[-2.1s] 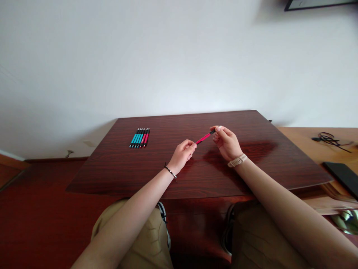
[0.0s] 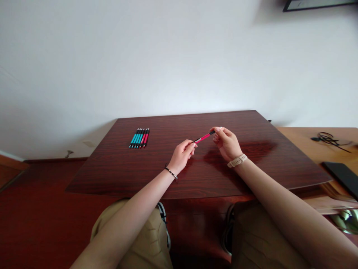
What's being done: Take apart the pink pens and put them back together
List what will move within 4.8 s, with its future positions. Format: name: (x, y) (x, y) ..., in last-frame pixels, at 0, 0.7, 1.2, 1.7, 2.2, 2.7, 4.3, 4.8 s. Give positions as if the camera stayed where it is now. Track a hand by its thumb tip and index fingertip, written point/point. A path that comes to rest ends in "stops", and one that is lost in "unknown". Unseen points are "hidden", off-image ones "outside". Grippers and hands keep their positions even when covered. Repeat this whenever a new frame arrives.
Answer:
pink pen: (205, 137) (205, 136) (226, 136) (256, 130) (245, 134) stops
left hand: (196, 144)/(197, 148) (195, 142)/(198, 154) (202, 151)/(201, 160) stops
right hand: (216, 128)/(215, 134) (208, 134)/(205, 130) (228, 131)/(230, 125) (249, 138)/(254, 124) (242, 140)/(242, 130) (246, 139)/(245, 133) unknown

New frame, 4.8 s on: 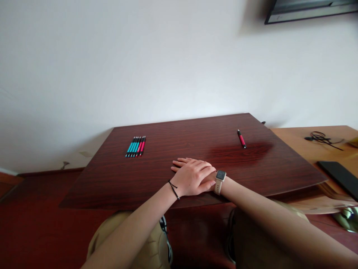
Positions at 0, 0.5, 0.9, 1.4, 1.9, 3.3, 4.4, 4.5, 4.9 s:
pink pen with label: (143, 146) (143, 146) (143, 146) (143, 145) (156, 143) (190, 147) (187, 148) stops

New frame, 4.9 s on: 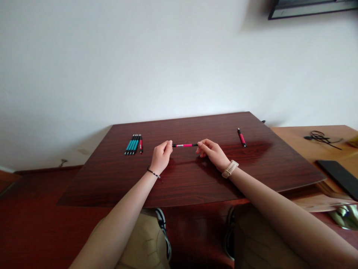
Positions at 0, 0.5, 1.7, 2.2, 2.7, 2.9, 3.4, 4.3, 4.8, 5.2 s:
left hand: (171, 141)/(169, 154) (172, 142)/(173, 149) (172, 144)/(172, 148) (171, 142)/(171, 151) (172, 142)/(172, 150) (172, 142)/(172, 150) (173, 142)/(173, 151) (173, 142)/(173, 149) (172, 142)/(172, 152) (173, 143)/(173, 146)

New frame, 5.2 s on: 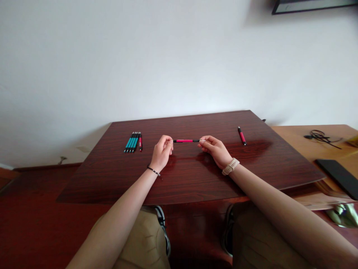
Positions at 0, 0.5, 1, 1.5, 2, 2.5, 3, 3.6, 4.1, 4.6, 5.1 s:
pink pen with label: (186, 141) (185, 141) (184, 141) (180, 140) (175, 137) (172, 134) (178, 137) (180, 140) (174, 136) (168, 133) (167, 132)
white ink refill: hidden hidden hidden hidden (190, 137) (193, 134) (187, 140) (185, 144) (183, 143) (178, 142) (177, 143)
left hand: (173, 141)/(173, 144) (172, 140)/(172, 146) (172, 140)/(171, 146) (170, 139)/(170, 145) (165, 137)/(166, 144) (162, 136)/(161, 142) (168, 137)/(168, 143) (170, 138)/(170, 144) (166, 137)/(166, 142) (159, 135)/(160, 141) (158, 135)/(159, 141)
right hand: (201, 141)/(201, 142) (201, 141)/(201, 142) (201, 141)/(201, 141) (201, 141)/(201, 141) (203, 139)/(204, 140) (206, 137)/(208, 139) (201, 141)/(202, 141) (198, 143)/(199, 143) (200, 142)/(200, 143) (200, 142)/(201, 142) (205, 137)/(208, 137)

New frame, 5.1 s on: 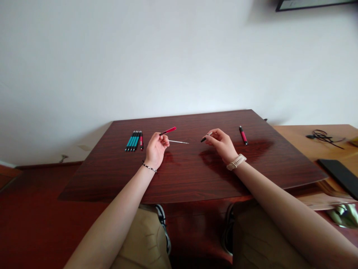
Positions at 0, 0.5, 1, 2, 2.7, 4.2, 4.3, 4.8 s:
pink pen with label: (168, 131) (168, 131) (169, 131) (176, 135) (179, 137) (174, 134) stops
white ink refill: (178, 142) (178, 142) (178, 142) (186, 143) (187, 146) (184, 142) stops
small metal pen spring: (186, 143) (186, 143) (186, 143) (194, 143) (196, 146) hidden hidden (230, 135)
left hand: (159, 134)/(160, 140) (160, 134)/(160, 140) (160, 134)/(161, 140) (167, 136)/(167, 141) (169, 137)/(169, 143) (165, 136)/(165, 141) stops
right hand: (206, 136)/(209, 136) (206, 142)/(207, 140) (206, 144)/(207, 140) (198, 149)/(196, 140) (200, 147)/(195, 146) (233, 135)/(228, 137) (234, 135)/(229, 135) (232, 138)/(228, 130)

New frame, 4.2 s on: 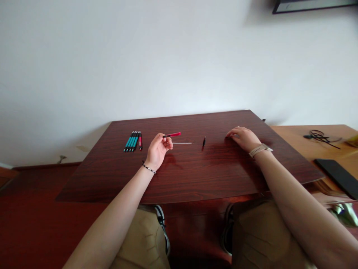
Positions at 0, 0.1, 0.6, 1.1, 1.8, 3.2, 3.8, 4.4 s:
pink pen with label: (173, 134) (173, 135) (172, 135) (172, 135) (173, 135) (186, 150) stops
white ink refill: (182, 143) (182, 143) (182, 143) (182, 143) (185, 143) (193, 149) (224, 125) (219, 135)
left hand: (164, 136)/(164, 142) (163, 136)/(164, 142) (163, 136)/(164, 142) (163, 136)/(164, 141) (165, 136)/(165, 142) (177, 144)/(179, 148) stops
right hand: (232, 135)/(227, 137) (233, 135)/(227, 135) (230, 138)/(227, 131) (230, 137)/(227, 131) (222, 131)/(219, 127) (196, 148)/(196, 147) (223, 126)/(223, 121) (215, 139)/(216, 133)

